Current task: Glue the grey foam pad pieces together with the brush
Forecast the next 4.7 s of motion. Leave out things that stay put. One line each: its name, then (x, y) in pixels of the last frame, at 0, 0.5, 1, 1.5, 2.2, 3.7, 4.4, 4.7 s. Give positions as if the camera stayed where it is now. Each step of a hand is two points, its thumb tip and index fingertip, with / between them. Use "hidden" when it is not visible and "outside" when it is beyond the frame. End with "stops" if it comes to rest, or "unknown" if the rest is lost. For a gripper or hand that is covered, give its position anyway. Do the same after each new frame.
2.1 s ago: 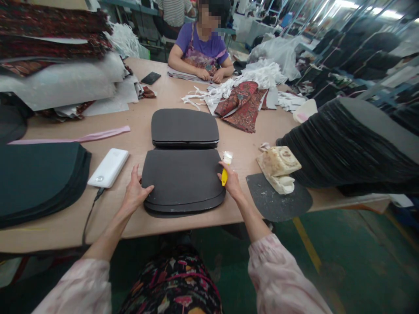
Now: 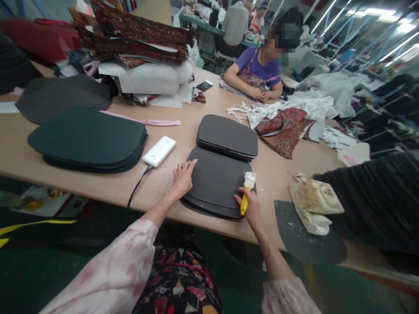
yellow-handled glue brush: (247, 194) (248, 203) (262, 208) (256, 200) (245, 175) (254, 180) (236, 179) (237, 176)
grey foam pad: (216, 181) (220, 185) (221, 184) (218, 180) (225, 178) (216, 184) stops
left hand: (189, 178)/(196, 160) (202, 183)/(208, 175) (221, 171)/(225, 167) (239, 165)/(239, 165) (208, 157)/(208, 152) (213, 170)/(219, 159) (119, 160)/(116, 151) (109, 159)/(112, 162)
right hand: (237, 195)/(238, 189) (240, 203)/(239, 197) (253, 203)/(254, 197) (249, 196)/(250, 191) (234, 174)/(236, 168) (242, 180)/(244, 177) (226, 182)/(229, 178) (225, 179)/(229, 177)

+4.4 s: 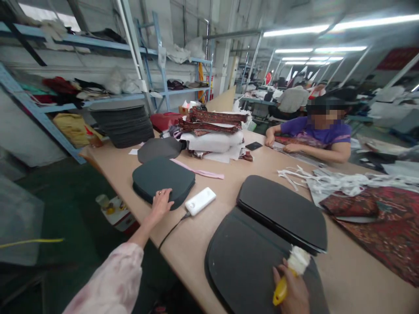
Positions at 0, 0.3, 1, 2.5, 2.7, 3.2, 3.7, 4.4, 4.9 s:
yellow-handled glue brush: (290, 275) (289, 271) (195, 181) (375, 267) (307, 202) (258, 183) (257, 173) (278, 165) (337, 191)
dark green fabric piece: (163, 177) (163, 177) (161, 178) (256, 258) stops
left hand: (173, 199)/(173, 191) (167, 197)/(168, 199) (161, 209)/(165, 211) (266, 227)/(271, 215) (273, 224)/(279, 214) (268, 214)/(273, 213) (267, 214)/(273, 212) (262, 218)/(273, 212) (263, 213)/(273, 211)
right hand: (272, 270)/(278, 266) (269, 266)/(276, 265) (187, 186)/(190, 180) (359, 252)/(342, 242) (295, 196)/(290, 194) (252, 181)/(250, 182) (252, 173)/(251, 175) (274, 165)/(272, 165) (327, 188)/(325, 189)

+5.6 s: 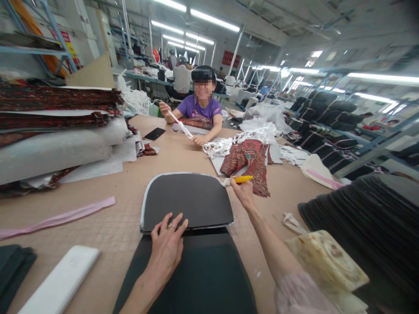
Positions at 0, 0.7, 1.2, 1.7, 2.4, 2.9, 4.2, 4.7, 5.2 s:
yellow-handled glue brush: (236, 181) (258, 236) (164, 226) (257, 220) (259, 213) (262, 202) outside outside outside
grey foam pad: (187, 201) (187, 201) (187, 201) (187, 201) (190, 198) (195, 185) outside outside (193, 299)
left hand: (177, 236)/(188, 223) (182, 238)/(190, 224) (140, 218)/(151, 202) (148, 235)/(157, 204) (148, 208)/(154, 205) (134, 178)/(134, 164) outside outside unknown
right hand: (233, 179)/(231, 180) (248, 226)/(245, 225) (154, 229)/(154, 226) (247, 218)/(250, 222) (246, 218)/(247, 209) (244, 209)/(248, 192) outside/(280, 313) outside/(273, 311) outside/(266, 309)

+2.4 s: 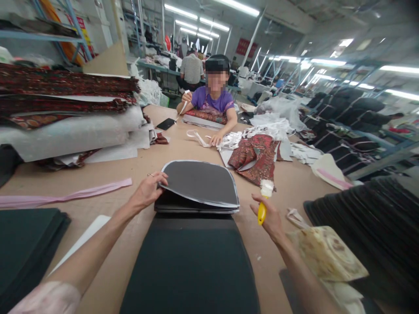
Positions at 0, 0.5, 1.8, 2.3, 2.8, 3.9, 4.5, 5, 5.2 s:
yellow-handled glue brush: (264, 202) (269, 190) outside outside (278, 311) (277, 307) (269, 307) (262, 312) outside
grey foam pad: (200, 183) (208, 170) (209, 283) (202, 294) (199, 276) (198, 285) (200, 294) stops
left hand: (162, 188)/(168, 186) (166, 151)/(164, 140) outside/(126, 278) outside/(122, 289) unknown
right hand: (252, 205)/(253, 198) (252, 195)/(256, 181) outside/(276, 286) outside/(270, 284) outside/(264, 282) outside/(266, 278) outside/(255, 292) outside/(247, 298) outside/(245, 297)

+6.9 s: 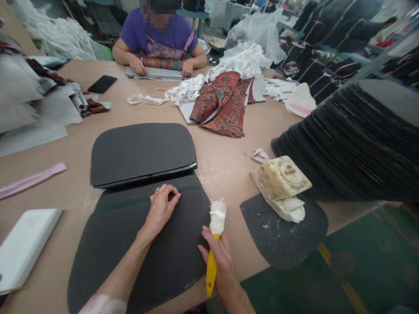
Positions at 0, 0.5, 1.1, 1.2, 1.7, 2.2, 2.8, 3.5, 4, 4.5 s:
yellow-handled glue brush: (215, 246) (215, 245) (197, 241) (191, 241) (187, 237) (175, 230) (176, 231) (19, 267) outside outside
dark green fabric piece: outside outside outside outside outside outside outside outside outside (19, 286)
left hand: (179, 194)/(177, 197) (178, 195)/(178, 197) (168, 215)/(167, 194) (159, 235)/(157, 212) (101, 277)/(97, 256) (149, 244)/(145, 220) outside outside unknown
right hand: (205, 244)/(202, 231) (206, 244)/(204, 231) (184, 246)/(183, 235) (180, 247)/(180, 234) (175, 247)/(175, 232) (166, 237)/(166, 226) (164, 238)/(167, 220) unknown

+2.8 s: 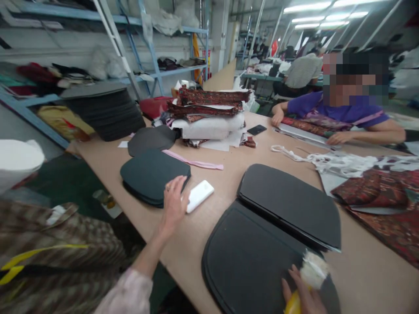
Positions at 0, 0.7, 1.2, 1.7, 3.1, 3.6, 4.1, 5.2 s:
yellow-handled glue brush: (302, 287) (219, 206) (182, 170) (263, 214) (304, 187) (260, 171) (260, 160) (326, 166)
dark green fabric piece: (154, 174) (151, 171) (152, 177) (201, 210) (263, 251) stops
left hand: (191, 196)/(190, 182) (161, 181)/(161, 184) (160, 197)/(162, 194) (167, 206)/(166, 198) (274, 216)/(280, 206) (269, 210)/(274, 207) (269, 209)/(274, 205) (258, 210)/(272, 206)

